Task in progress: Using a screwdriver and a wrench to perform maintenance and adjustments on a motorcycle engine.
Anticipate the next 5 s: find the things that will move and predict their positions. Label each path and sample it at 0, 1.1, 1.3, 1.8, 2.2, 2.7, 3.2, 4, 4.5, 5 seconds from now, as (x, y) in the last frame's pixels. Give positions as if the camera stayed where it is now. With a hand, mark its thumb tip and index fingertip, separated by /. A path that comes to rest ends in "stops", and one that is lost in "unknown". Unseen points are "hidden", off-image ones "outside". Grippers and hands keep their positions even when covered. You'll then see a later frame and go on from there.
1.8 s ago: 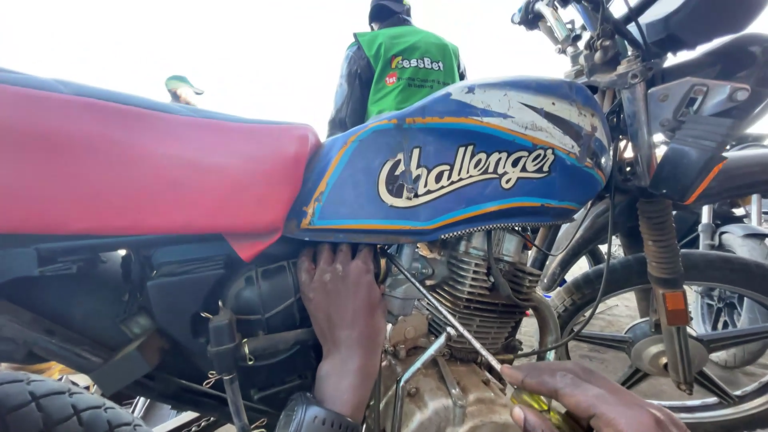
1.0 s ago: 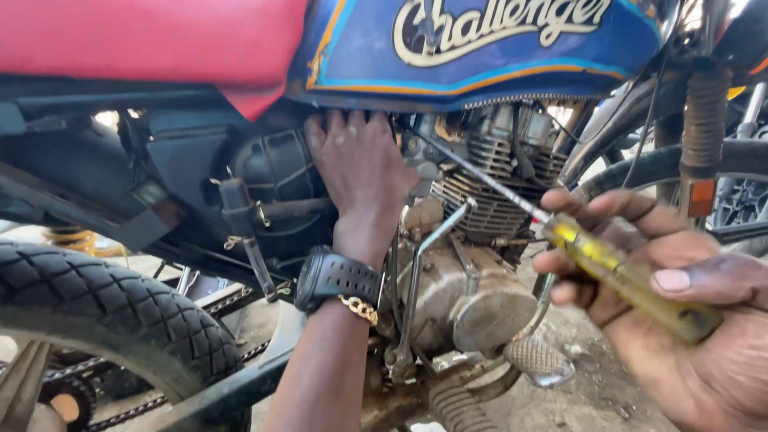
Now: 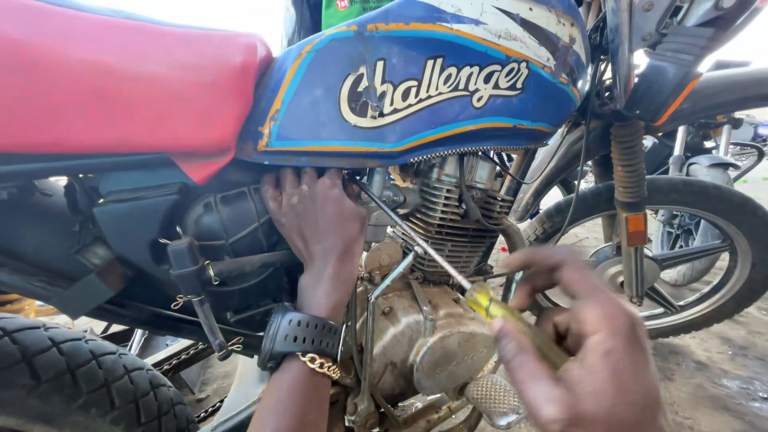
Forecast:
yellow-handled screwdriver: (466, 286) (466, 266) (468, 273) (465, 262) (484, 266) (484, 262) (485, 266) (488, 265) (478, 270) (461, 294)
right hand: (501, 323)/(500, 282) (526, 276)/(485, 278) (531, 337)/(517, 292) (514, 302)/(515, 291) (519, 321)/(523, 274) (518, 311)/(534, 287) (517, 303)/(517, 288) (521, 307)/(525, 276) (508, 307)/(517, 278) (476, 340)/(492, 298)

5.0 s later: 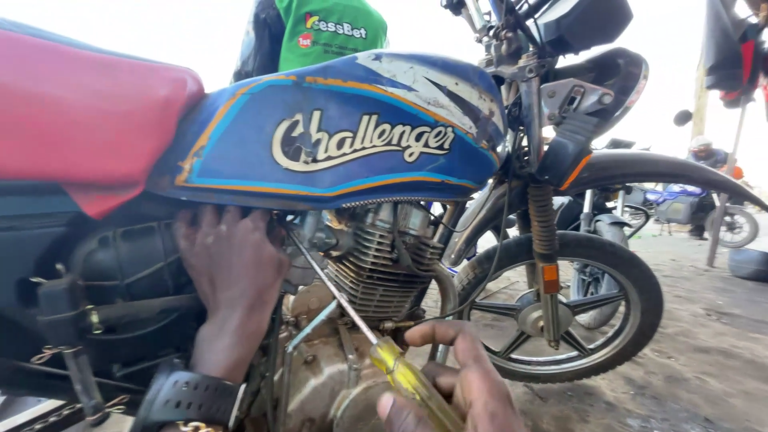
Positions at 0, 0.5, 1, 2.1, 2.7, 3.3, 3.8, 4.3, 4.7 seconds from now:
yellow-handled screwdriver: (374, 342) (368, 331) (350, 321) (354, 333) (356, 340) (343, 340) (360, 325) (375, 321) (386, 308)
left hand: (276, 234)/(272, 219) (271, 236)/(267, 224) (271, 231)/(264, 224) (271, 236)/(262, 229) (272, 237)/(267, 227) (269, 237)/(265, 227) (268, 236)/(266, 227) (304, 230)/(274, 217) (299, 234)/(279, 221)
right hand: (384, 392)/(405, 346) (409, 353)/(388, 382) (379, 379)/(359, 340) (370, 351)/(382, 355) (356, 382)/(358, 341) (368, 365)/(376, 336) (457, 319)/(420, 367) (389, 366)/(380, 340) (404, 316)/(397, 304)

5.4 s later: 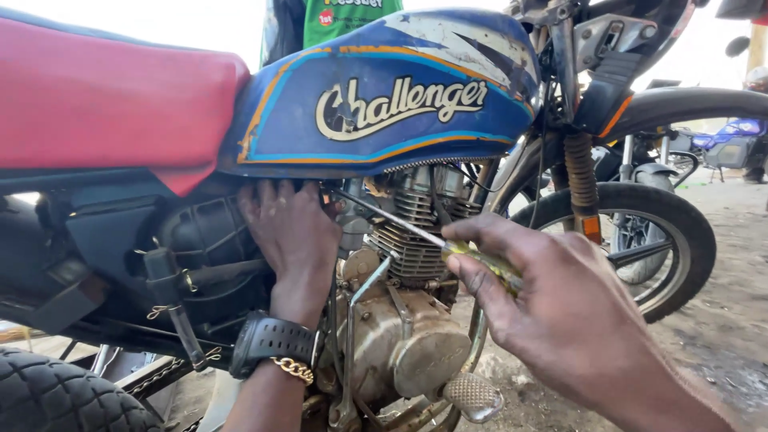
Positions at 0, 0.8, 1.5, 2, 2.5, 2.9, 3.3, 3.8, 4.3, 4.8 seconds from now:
yellow-handled screwdriver: (437, 241) (450, 246) (453, 229) (457, 226) (454, 237) (454, 221) (442, 244) (441, 250) (445, 263) (431, 261)
right hand: (450, 263)/(440, 234) (473, 254)/(459, 249) (475, 246)/(463, 232) (493, 268)/(465, 227) (486, 243)/(464, 236) (484, 265)/(461, 231) (469, 253)/(455, 243) (460, 284)/(449, 256) (466, 288)/(460, 267) (451, 280)/(443, 259)

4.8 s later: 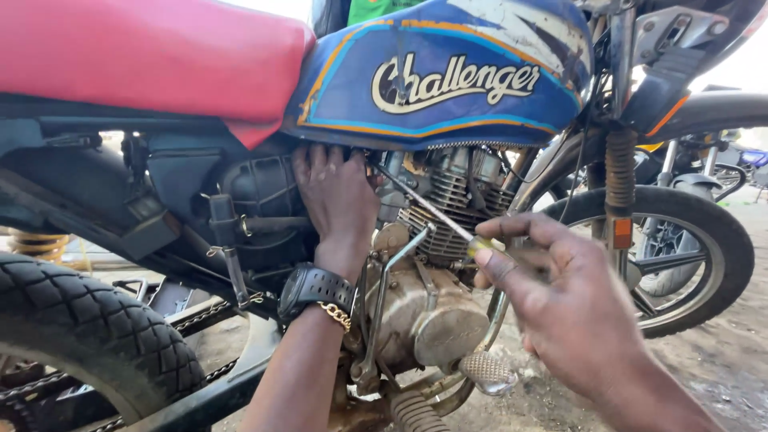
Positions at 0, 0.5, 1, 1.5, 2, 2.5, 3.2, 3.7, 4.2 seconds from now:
yellow-handled screwdriver: (466, 236) (477, 240) (461, 223) (483, 241) (484, 231) (478, 223) (473, 238) (477, 250) (463, 252)
left hand: (374, 179)/(363, 163) (374, 178)/(363, 165) (368, 189)/(356, 152) (375, 191)/(357, 155) (369, 192)/(358, 157) (366, 187)/(361, 162) (362, 193)/(361, 164) (363, 186)/(360, 164) (370, 191)/(365, 168)
right hand: (485, 257)/(478, 237) (497, 273)/(485, 233) (472, 232)/(480, 225) (503, 264)/(496, 244) (506, 264)/(489, 244) (497, 250)/(481, 215) (485, 262)/(481, 233) (495, 306)/(487, 240) (505, 262)/(474, 263)

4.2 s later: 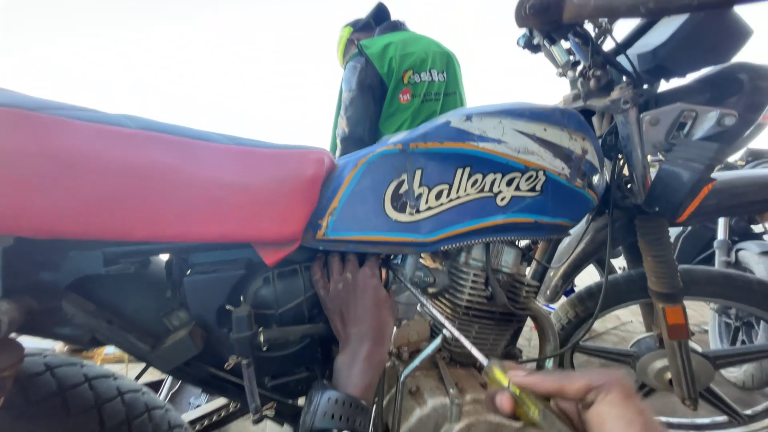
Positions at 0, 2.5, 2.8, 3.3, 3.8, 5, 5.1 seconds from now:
yellow-handled screwdriver: (485, 362) (497, 366) (503, 358) (475, 366) (450, 373) (498, 335) (504, 333)
left hand: (387, 289)/(382, 266) (391, 303)/(383, 261) (390, 302)/(382, 263) (385, 298)/(378, 267) (380, 299)/(384, 267) (400, 309)/(383, 263) (400, 311)/(383, 263)
right hand: (531, 379)/(498, 374) outside/(505, 369) (502, 375)/(511, 378) unknown

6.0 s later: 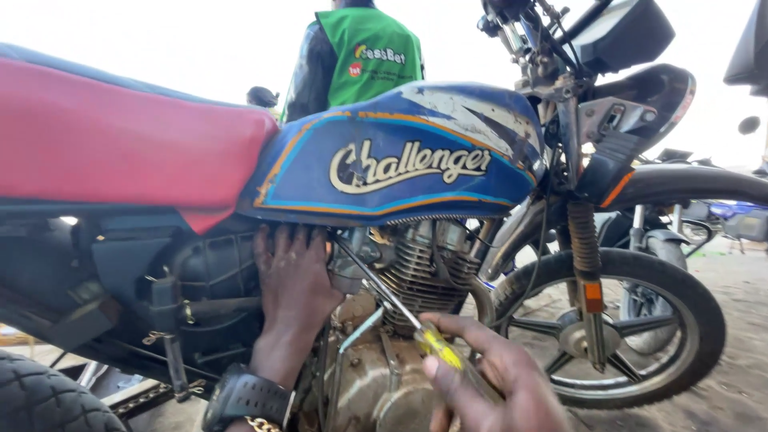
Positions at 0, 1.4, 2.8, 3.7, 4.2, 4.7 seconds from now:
yellow-handled screwdriver: (419, 326) (429, 341) (418, 312) (427, 322) (431, 331) (428, 308)
left hand: (335, 286)/(322, 237) (360, 279)/(322, 231) (321, 263)/(324, 241) (316, 269)/(320, 236) (343, 281)/(323, 238) (342, 266)/(325, 227)
right hand: (426, 363)/(415, 320) (454, 342)/(413, 356) (423, 343)/(415, 324) (440, 342)/(428, 307) (462, 358)/(437, 337) (459, 369)/(429, 312)

